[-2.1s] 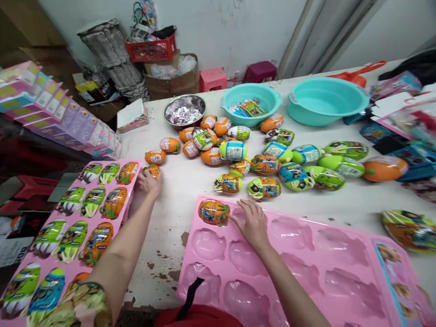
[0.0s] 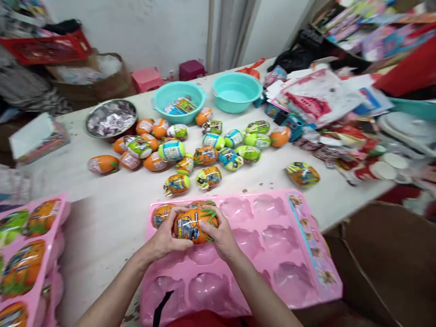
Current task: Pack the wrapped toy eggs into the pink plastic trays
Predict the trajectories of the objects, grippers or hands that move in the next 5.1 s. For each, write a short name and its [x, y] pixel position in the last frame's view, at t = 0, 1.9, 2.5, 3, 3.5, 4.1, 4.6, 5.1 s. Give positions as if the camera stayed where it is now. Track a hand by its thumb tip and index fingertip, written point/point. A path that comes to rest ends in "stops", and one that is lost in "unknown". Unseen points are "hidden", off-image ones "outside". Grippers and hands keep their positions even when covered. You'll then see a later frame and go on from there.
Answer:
orange carrot toy egg: [196, 224] [233, 205] stops
orange carrot toy egg: [103, 164] hidden [270, 211] [267, 212] [258, 210] [260, 208] [265, 196] [265, 196]
right hand: [198, 224]/[201, 209] [231, 205]/[232, 187] [278, 209]/[282, 195] [274, 218]/[270, 199] [271, 216]/[271, 204] [271, 213]/[274, 201] [299, 172]/[320, 163] [290, 173]/[324, 166]

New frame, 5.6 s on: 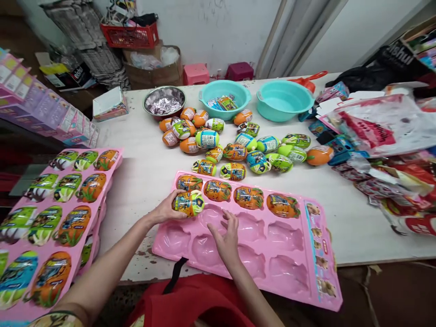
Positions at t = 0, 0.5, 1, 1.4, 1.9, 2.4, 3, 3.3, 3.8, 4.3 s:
orange and lime toy egg: [187, 203] [181, 209] [186, 212] stops
orange and lime toy egg: [204, 167] [204, 167] [204, 167] [204, 167] [204, 167] [201, 159] [230, 211] [225, 220] [222, 215] [222, 215]
orange and lime toy egg: [233, 172] [233, 172] [233, 172] [233, 172] [233, 172] [233, 172] [233, 172] [233, 172] [233, 172] [255, 228]
left hand: [190, 215]/[189, 192] [179, 208]/[177, 195] [184, 209]/[176, 203] [185, 205]/[180, 187] [206, 193]/[202, 193] [212, 166]/[201, 149] [232, 224]/[240, 202] [233, 235]/[233, 217] [249, 206]/[243, 195] [260, 229]/[276, 216]
right hand: [209, 224]/[221, 209] [185, 218]/[193, 202] [192, 223]/[198, 205] [191, 224]/[200, 205] [194, 238]/[204, 219] [227, 213]/[227, 206] [229, 233]/[243, 217] [229, 240]/[236, 229] [227, 240]/[240, 226] [289, 224]/[266, 214]

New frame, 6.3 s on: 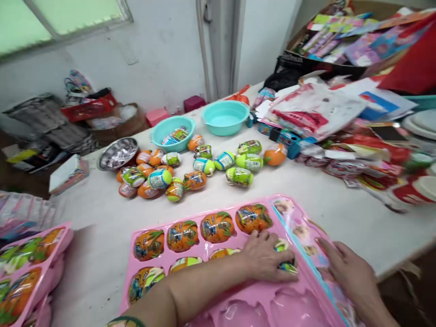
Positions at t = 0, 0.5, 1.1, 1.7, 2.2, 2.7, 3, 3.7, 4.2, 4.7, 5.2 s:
blue and lime toy egg: [285, 257] [277, 252] [269, 248] stops
green and white toy egg: [171, 160] [171, 160] [171, 160] [185, 170] [160, 187] [149, 287] outside outside outside stops
green and white toy egg: [202, 153] [202, 153] [202, 153] [199, 152] [201, 177] [179, 278] outside outside outside outside outside
left hand: [303, 280]/[295, 257] [285, 277]/[289, 249] [188, 165]/[188, 156] [184, 176]/[186, 162] [145, 182]/[146, 174] [134, 323]/[140, 273] outside/[143, 315] outside/[129, 301] [124, 325]/[120, 318] outside outside

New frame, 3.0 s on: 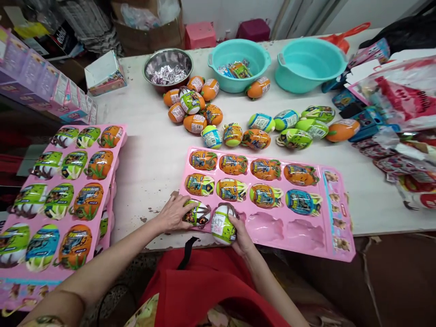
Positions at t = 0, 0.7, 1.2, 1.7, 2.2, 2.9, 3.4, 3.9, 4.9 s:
green and white toy egg: [223, 223] [220, 232] [221, 234] [235, 225] [233, 224] [231, 221] stops
orange carrot toy egg: [195, 123] [195, 123] [195, 123] [195, 123] [195, 123] [195, 123] [196, 123] [225, 165] [274, 223]
left hand: [194, 227]/[199, 205] [194, 220]/[185, 195] [184, 206]/[177, 202] [239, 244]/[246, 230] [242, 246]/[252, 225] [235, 196]/[238, 184] [202, 130]/[202, 117] [234, 176]/[224, 146] [290, 243]/[289, 229]
right hand: [227, 216]/[222, 208] [220, 227]/[216, 219] [227, 225]/[224, 217] [253, 242]/[247, 241] [253, 238]/[246, 237] [244, 228]/[244, 230] unknown

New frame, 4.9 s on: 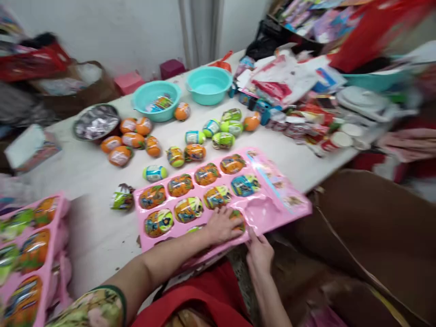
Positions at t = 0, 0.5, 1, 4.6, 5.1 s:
pink plastic tray: [218, 200] [218, 200] [218, 200] [83, 318] outside
orange carrot toy egg: [181, 185] [181, 185] [181, 185] outside outside
orange carrot toy egg: [207, 174] [207, 174] [207, 174] outside outside
orange carrot toy egg: [232, 163] [232, 163] [232, 163] outside outside
orange and lime toy egg: [159, 222] [159, 222] [159, 222] outside hidden
orange and lime toy egg: [189, 209] [189, 209] [189, 209] outside outside
orange and lime toy egg: [217, 196] [217, 196] [217, 196] [87, 314] outside
blue and lime toy egg: [245, 185] [245, 185] [245, 185] [87, 258] outside
green and white toy egg: [164, 254] [164, 254] [164, 254] outside hidden
green and white toy egg: [200, 239] [200, 239] [200, 239] outside outside
orange carrot toy egg: [235, 221] [232, 224] [232, 224] outside outside
orange carrot toy egg: [121, 155] [121, 155] [137, 164] [136, 290] outside
left hand: [247, 235]/[246, 222] [124, 167]/[114, 160] [140, 166]/[136, 164] unknown

